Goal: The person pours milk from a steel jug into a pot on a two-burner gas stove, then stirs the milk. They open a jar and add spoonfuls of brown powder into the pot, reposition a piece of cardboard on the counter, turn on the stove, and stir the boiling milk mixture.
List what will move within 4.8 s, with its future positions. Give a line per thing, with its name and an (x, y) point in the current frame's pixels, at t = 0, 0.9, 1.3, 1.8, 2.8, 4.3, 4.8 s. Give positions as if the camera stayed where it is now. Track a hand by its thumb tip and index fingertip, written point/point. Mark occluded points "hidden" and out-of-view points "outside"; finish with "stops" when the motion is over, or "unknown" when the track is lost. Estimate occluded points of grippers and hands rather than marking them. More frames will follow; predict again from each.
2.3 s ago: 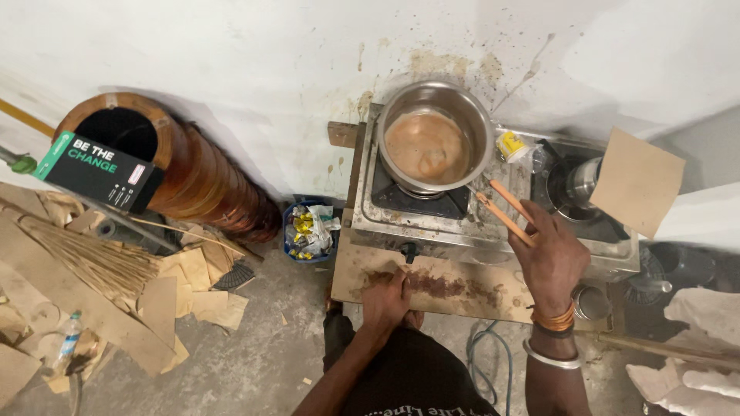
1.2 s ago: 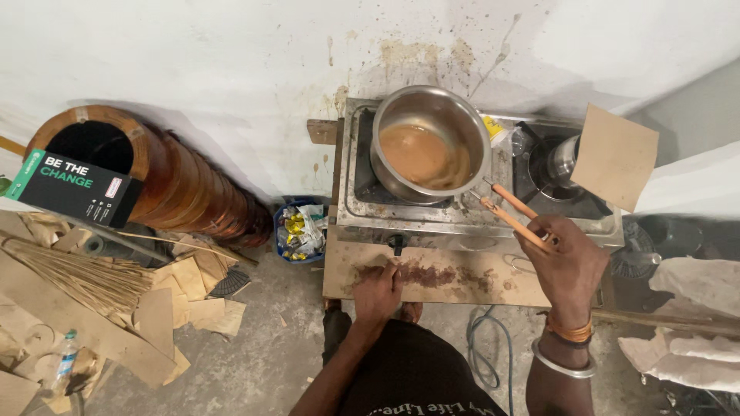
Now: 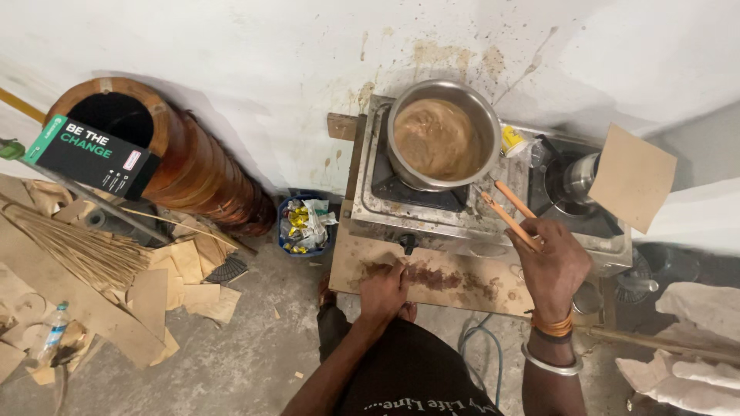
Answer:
steel saucepan with orange handle: (443, 136) (444, 134) (444, 134) (444, 134) (523, 190) (517, 175) (517, 175)
left hand: (407, 273)/(403, 265) (422, 274)/(417, 268) (436, 275)/(428, 270) (443, 264)/(441, 266) (429, 256)/(417, 262) (360, 308)/(357, 320) (343, 349)/(341, 351)
right hand: (510, 233)/(525, 226) (615, 237)/(611, 225) (645, 204)/(633, 192) (566, 219)/(579, 199) (592, 309)/(620, 289) (597, 337)/(611, 326) (563, 351)/(560, 344)

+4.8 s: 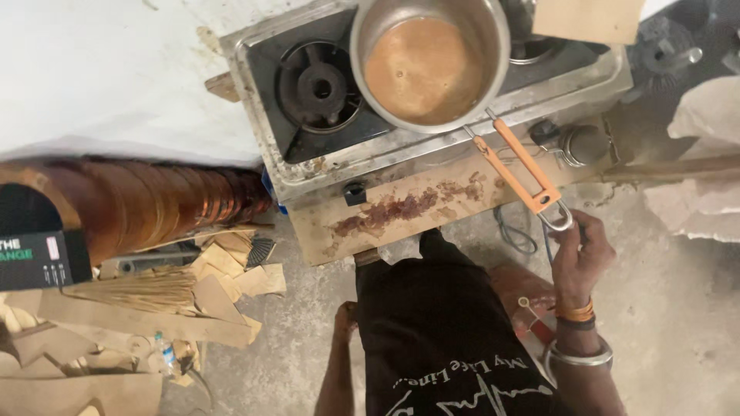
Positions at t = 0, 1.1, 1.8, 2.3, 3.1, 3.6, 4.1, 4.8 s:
yellow lighter: hidden hidden hidden (397, 345) (372, 225) (345, 134) (336, 129) (335, 129)
left hand: (366, 293)/(367, 294) (403, 307)/(393, 300) (411, 310)/(405, 304) (388, 347)/(385, 340) (370, 210)/(372, 206) (375, 211)/(373, 200) (383, 194)/(380, 183) (381, 191)/(370, 194)
right hand: (573, 218)/(568, 211) (383, 321)/(380, 308) (404, 321)/(397, 310) (402, 328)/(376, 315) (382, 256)/(370, 194) (343, 160)/(349, 107) (330, 151)/(346, 103) (328, 157)/(344, 109)

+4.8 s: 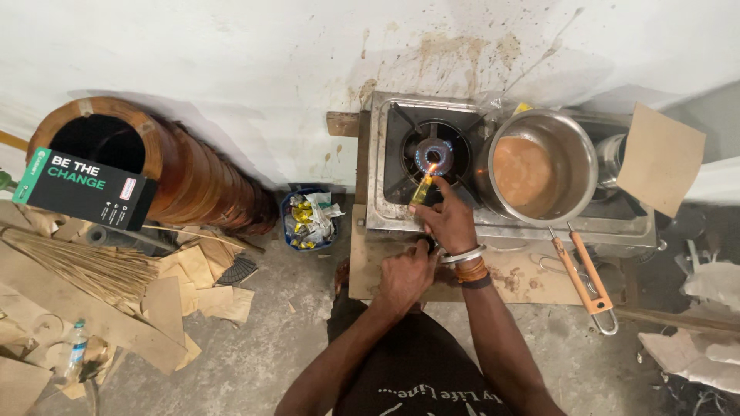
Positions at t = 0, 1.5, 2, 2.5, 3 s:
steel saucepan with orange handle: (540, 168) (513, 144) (478, 129) (483, 128) (489, 132)
yellow lighter: (423, 190) (431, 287) (371, 283) (292, 305) (293, 340)
left hand: (435, 254)/(422, 253) (437, 290)/(440, 277) (376, 286)/(376, 271) (295, 299)/(292, 292) (298, 331)/(294, 329)
right hand: (411, 208)/(434, 178) (589, 257)/(607, 238) (565, 224)/(580, 199) (581, 218)/(594, 195) (577, 229)/(600, 187)

